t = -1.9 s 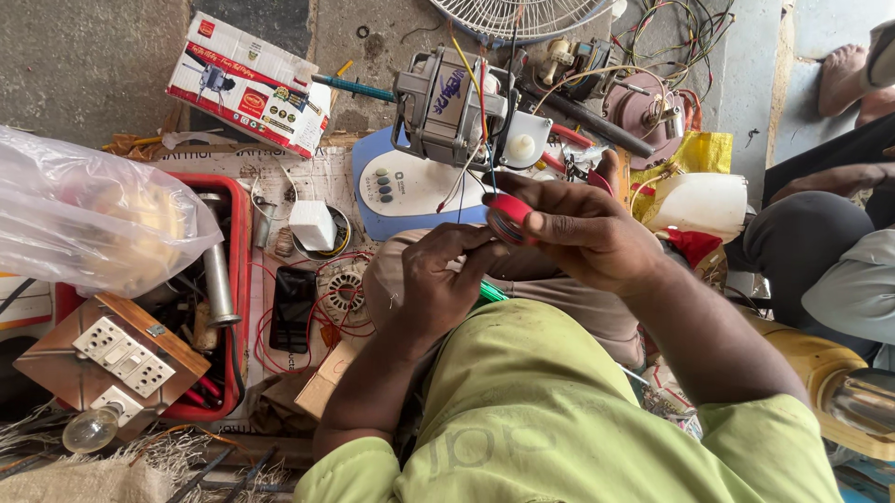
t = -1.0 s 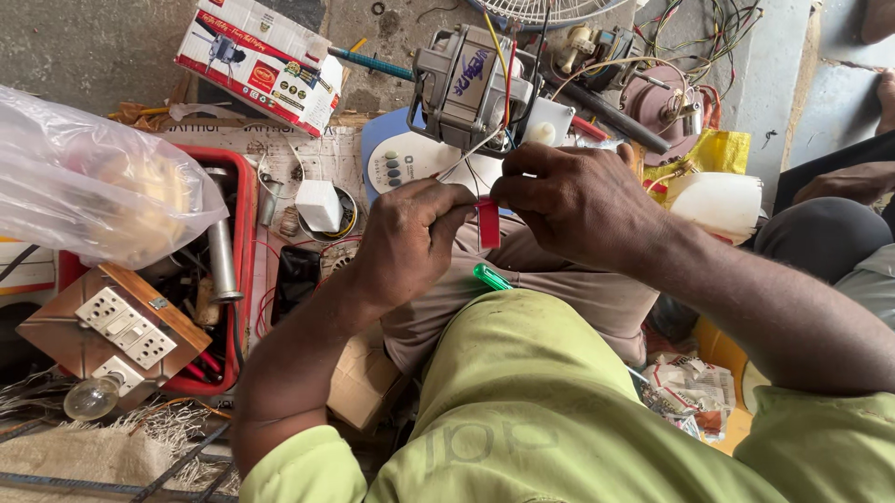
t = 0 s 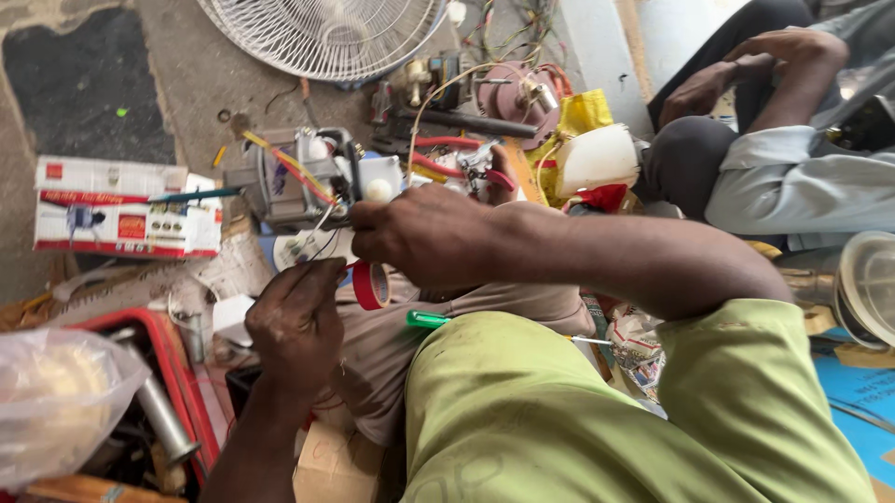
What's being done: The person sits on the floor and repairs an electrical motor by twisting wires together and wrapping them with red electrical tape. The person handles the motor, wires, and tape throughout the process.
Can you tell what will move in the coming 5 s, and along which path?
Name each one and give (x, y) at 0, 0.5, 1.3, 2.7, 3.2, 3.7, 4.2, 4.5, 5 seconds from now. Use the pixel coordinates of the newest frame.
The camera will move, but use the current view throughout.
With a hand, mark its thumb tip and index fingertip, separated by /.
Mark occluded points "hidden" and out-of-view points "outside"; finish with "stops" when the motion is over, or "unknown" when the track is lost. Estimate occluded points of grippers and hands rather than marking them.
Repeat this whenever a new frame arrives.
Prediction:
red electrical tape roll: (369, 284) (358, 304) (351, 301) (315, 278) (361, 311) (333, 264) (378, 285) (389, 294) (389, 276)
bunch of thin motor wires: (330, 235) (326, 253) (316, 266) (324, 240) (319, 258) (323, 244) (320, 228) (318, 229) (345, 225)
left hand: (323, 277)/(333, 262) (359, 302)/(355, 284) (328, 292)/(322, 278) (318, 270)/(305, 257) (357, 314)/(349, 296) (339, 287)/(321, 292) (346, 282)/(347, 262) (350, 279)/(356, 263) (370, 267)/(370, 260)
right hand: (401, 259)/(383, 257) (374, 268)/(358, 269) (375, 267)/(358, 271) (381, 274)/(352, 278) (382, 278)/(358, 279) (374, 274)/(367, 268) (364, 277)/(345, 277) (367, 277)/(355, 274) (385, 305)/(374, 252)

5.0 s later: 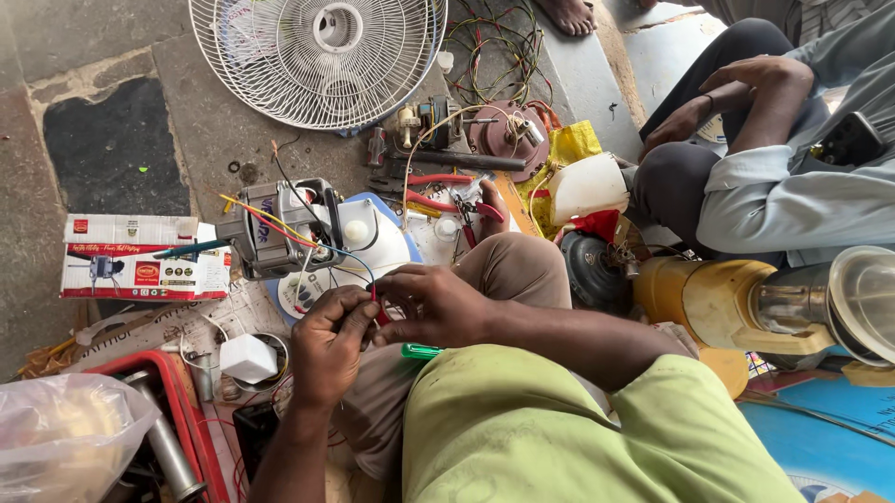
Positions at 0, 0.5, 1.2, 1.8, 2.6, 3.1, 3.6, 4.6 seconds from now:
red electrical tape roll: (383, 316) hidden hidden (523, 281) (533, 289) stops
bunch of thin motor wires: (344, 268) (356, 271) (360, 260) (337, 284) (352, 287) stops
left hand: (371, 305)/(370, 299) (370, 298)/(370, 291) (359, 293)/(360, 293) (373, 312)/(374, 306) (372, 325)/(375, 319) (369, 323)/(376, 322) (375, 323)/(378, 323) (376, 323)/(369, 321)
right hand: (385, 342)/(372, 291) (378, 322)/(378, 288) (405, 376)/(400, 366) (511, 289)/(525, 259) (372, 318)/(385, 317) (376, 320)/(380, 314) (376, 317)/(375, 317) (375, 316)/(365, 306)

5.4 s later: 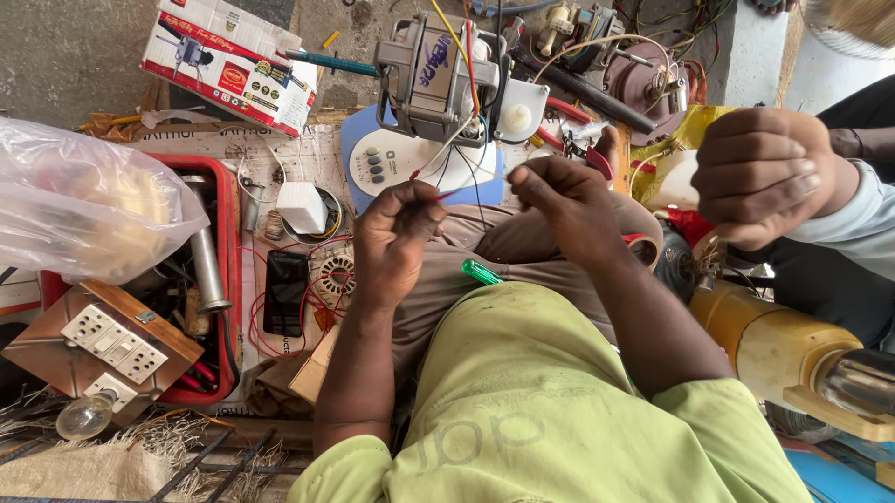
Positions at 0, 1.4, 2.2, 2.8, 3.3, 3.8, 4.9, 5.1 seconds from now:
bunch of thin motor wires: (456, 168) (462, 178) (493, 152) (492, 170) stops
left hand: (439, 210)/(435, 195) (479, 257)/(489, 243) (481, 227)/(477, 215) (506, 226)/(507, 210) (509, 221)/(513, 201) (505, 215)/(515, 201) stops
right hand: (515, 179)/(508, 187) (536, 226)/(526, 203) (583, 181)/(580, 168) (534, 213)/(530, 206) (530, 217)/(529, 207) (525, 226)/(524, 218) (520, 220)/(521, 201) (525, 208)/(521, 205)

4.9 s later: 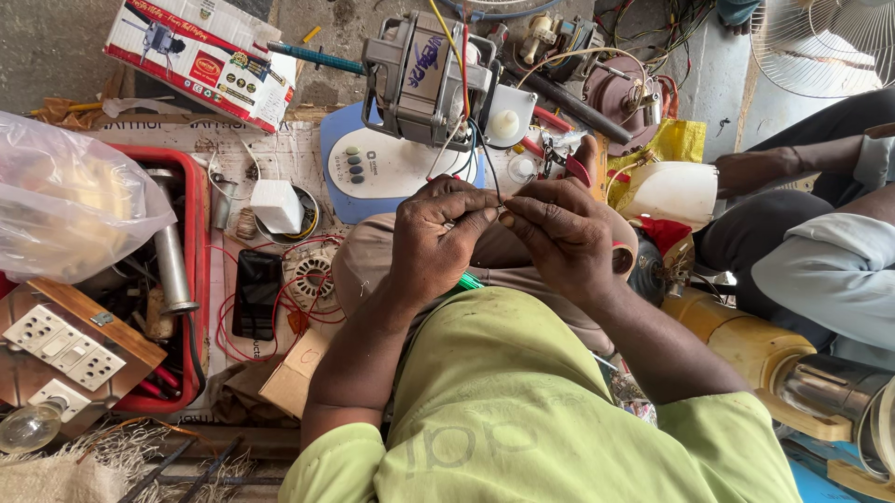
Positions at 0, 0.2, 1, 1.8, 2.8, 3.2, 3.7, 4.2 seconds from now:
left hand: (491, 213)/(499, 198) (490, 211)/(497, 204) (484, 212)/(492, 201) (479, 209)/(490, 200) (482, 211)/(486, 203) (474, 220)/(477, 195) (472, 221)/(472, 194) (471, 224)/(469, 192)
right hand: (507, 221)/(509, 203) (510, 210)/(506, 207) (507, 221)/(511, 207) (501, 221)/(506, 202) (505, 215)/(500, 205) (504, 212)/(500, 193) (504, 215)/(494, 221) (495, 227)/(491, 222)

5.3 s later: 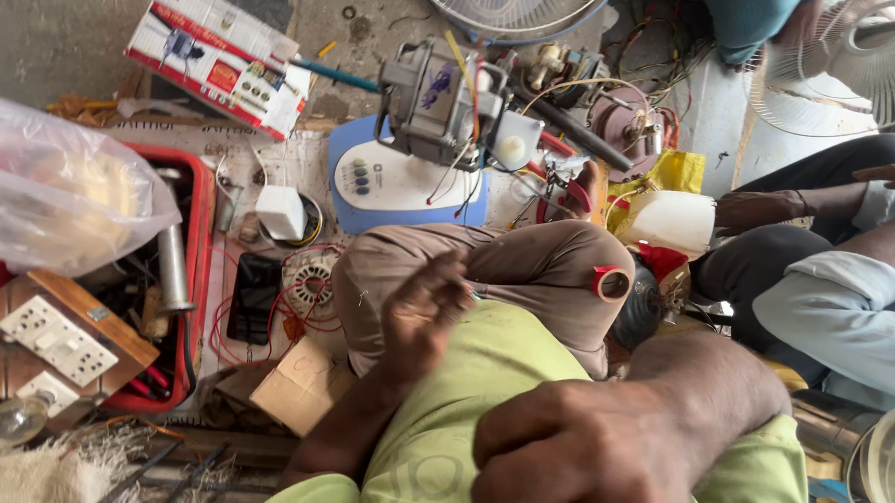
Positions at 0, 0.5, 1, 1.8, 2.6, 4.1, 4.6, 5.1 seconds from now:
bunch of thin motor wires: (473, 187) (473, 187) (473, 187) (464, 207) (448, 203) (444, 191) stops
yellow motor lead wire: (463, 67) (463, 67) (463, 67) (463, 67) (463, 67) (518, 136) (511, 164) (507, 139)
left hand: (464, 303)/(455, 262) (398, 286)/(396, 283) (392, 285)/(390, 283) (442, 254)/(406, 216) (433, 221)/(436, 206) (428, 217)/(429, 201) (426, 219)/(426, 201) (422, 223)/(421, 205)
right hand: outside/(567, 500) outside/(549, 498) (583, 453)/(567, 445) (499, 261)/(497, 244) (588, 199)/(590, 179) (521, 139)/(524, 125) (541, 171)/(542, 154) (547, 129)/(543, 114)

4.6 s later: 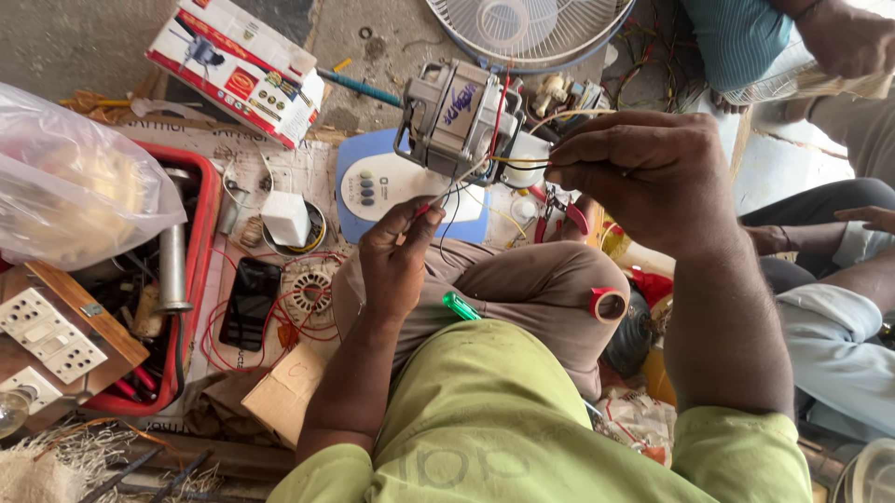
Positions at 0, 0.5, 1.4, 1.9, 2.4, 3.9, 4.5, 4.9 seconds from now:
yellow motor lead wire: (527, 159) (517, 142) (510, 141) (510, 146) (508, 146) (510, 142) (524, 126) (524, 126)
right hand: (554, 169)/(557, 153) (556, 134)/(553, 120) (539, 126)/(537, 135) (544, 138)/(537, 133) (543, 135)/(536, 136) (531, 137)/(515, 120) (537, 188)/(536, 183) (530, 214)/(527, 216)

